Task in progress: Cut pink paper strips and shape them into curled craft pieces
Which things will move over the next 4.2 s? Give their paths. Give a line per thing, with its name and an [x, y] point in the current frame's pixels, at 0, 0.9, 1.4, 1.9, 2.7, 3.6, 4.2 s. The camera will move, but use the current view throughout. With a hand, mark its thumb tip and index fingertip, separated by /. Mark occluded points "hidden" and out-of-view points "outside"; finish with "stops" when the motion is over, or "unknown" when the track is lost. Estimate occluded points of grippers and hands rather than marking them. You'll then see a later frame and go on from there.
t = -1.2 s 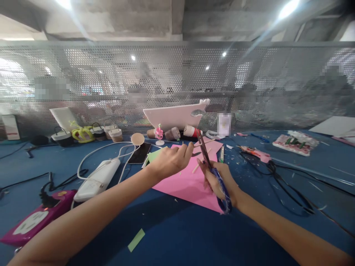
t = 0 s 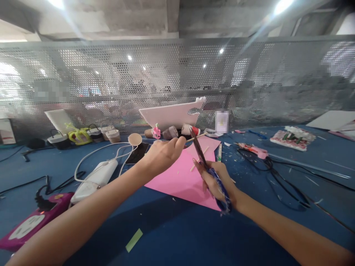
thin wooden stick: [192, 139] [191, 141] [188, 139] [192, 144] hidden [196, 146] [195, 144]
left hand: [180, 145]/[180, 148] [182, 146]/[181, 155] [181, 143]/[182, 145] [179, 150]/[180, 152] unknown

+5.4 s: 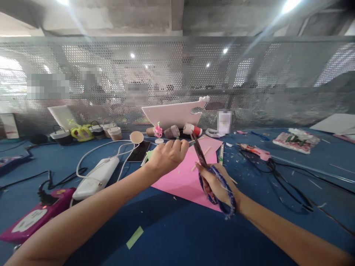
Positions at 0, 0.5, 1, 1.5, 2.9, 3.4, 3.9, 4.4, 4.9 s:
thin wooden stick: [194, 143] [195, 138] [194, 137] [196, 135] [200, 147] [201, 144] [198, 144] [197, 142] [196, 141]
left hand: [182, 145]/[181, 150] [185, 140]/[180, 151] [180, 142]/[181, 144] [183, 141]/[180, 151] [185, 152]/[185, 162] [190, 149]/[186, 160] [180, 149]/[183, 152] [190, 146]/[185, 155] [180, 146]/[182, 149]
right hand: [196, 163]/[205, 184] [196, 163]/[204, 178] [196, 161]/[205, 180] [198, 162]/[206, 178] [197, 161]/[202, 174] [197, 161]/[204, 173] [196, 162]/[202, 177] [197, 162]/[203, 175] [195, 162]/[204, 177]

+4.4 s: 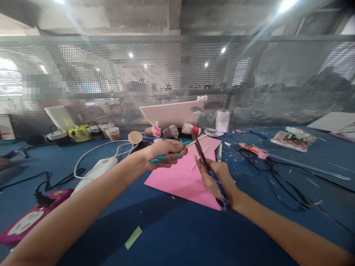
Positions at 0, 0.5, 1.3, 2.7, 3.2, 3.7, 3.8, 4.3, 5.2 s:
left hand: [187, 146]/[182, 155] [178, 146]/[180, 148] [190, 148]/[188, 155] [185, 150]/[187, 150] [177, 152]/[181, 155] [187, 148]/[183, 160] [189, 148]/[182, 159] [181, 145]/[181, 150] [180, 143]/[179, 155]

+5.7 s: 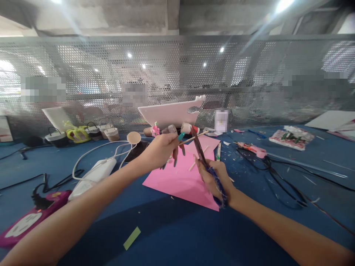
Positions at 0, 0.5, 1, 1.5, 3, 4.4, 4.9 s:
thin wooden stick: [191, 139] [191, 138] [192, 139] [196, 145] [194, 142] [197, 139] [193, 144]
left hand: [182, 141]/[180, 151] [175, 141]/[177, 151] [179, 143]/[178, 153] [174, 153]/[180, 158] [180, 147]/[181, 157] [181, 148]/[184, 147] [176, 147]/[181, 155]

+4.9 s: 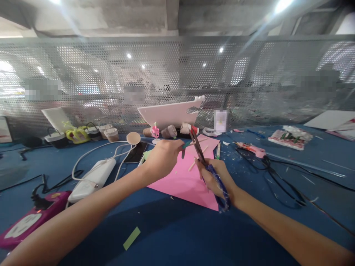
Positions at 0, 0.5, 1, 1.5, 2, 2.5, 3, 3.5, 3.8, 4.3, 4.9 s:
thin wooden stick: [192, 144] [193, 144] [192, 141] [191, 140] [191, 140] [192, 139] [195, 144] [197, 147] stops
left hand: [176, 147]/[181, 155] [179, 148]/[180, 152] [180, 144]/[179, 158] [179, 144]/[178, 150] [173, 145]/[176, 151] [183, 142]/[182, 155] [183, 148]/[183, 160] [182, 154]/[183, 158] [179, 156]/[182, 159] [176, 159]/[183, 158] [179, 155]/[181, 157]
right hand: [192, 160]/[201, 176] [194, 159]/[202, 181] [194, 160]/[201, 176] [192, 160]/[202, 177] [193, 161]/[202, 177] [192, 162]/[200, 176] [192, 161]/[195, 170] [192, 161]/[197, 167] [189, 166]/[194, 169] [185, 175]/[196, 172] [191, 162]/[197, 173]

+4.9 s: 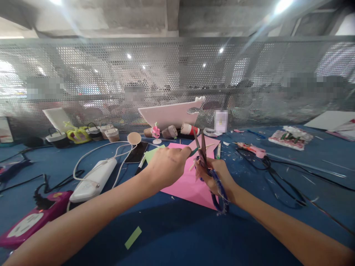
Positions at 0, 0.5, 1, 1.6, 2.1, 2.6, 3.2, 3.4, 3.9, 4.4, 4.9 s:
thin wooden stick: [200, 149] [200, 148] [200, 147] [197, 148] [195, 146] [191, 145] [192, 144] [195, 141] [194, 143] [193, 139] [191, 142]
left hand: [180, 155]/[182, 157] [180, 156]/[183, 157] [178, 154]/[182, 156] [183, 150]/[181, 154] [182, 148]/[178, 161] [183, 145]/[181, 160] [174, 146]/[177, 153] [178, 145]/[181, 156] [185, 145]/[181, 157] [175, 143]/[179, 148] [177, 144]/[176, 151]
right hand: [192, 162]/[197, 173] [193, 162]/[198, 174] [194, 162]/[198, 172] [192, 167]/[198, 179] [191, 163]/[199, 176] [190, 163]/[201, 173] [190, 165]/[201, 179] [193, 164]/[202, 176] [194, 164]/[203, 176] [192, 162]/[202, 181] [191, 165]/[200, 183]

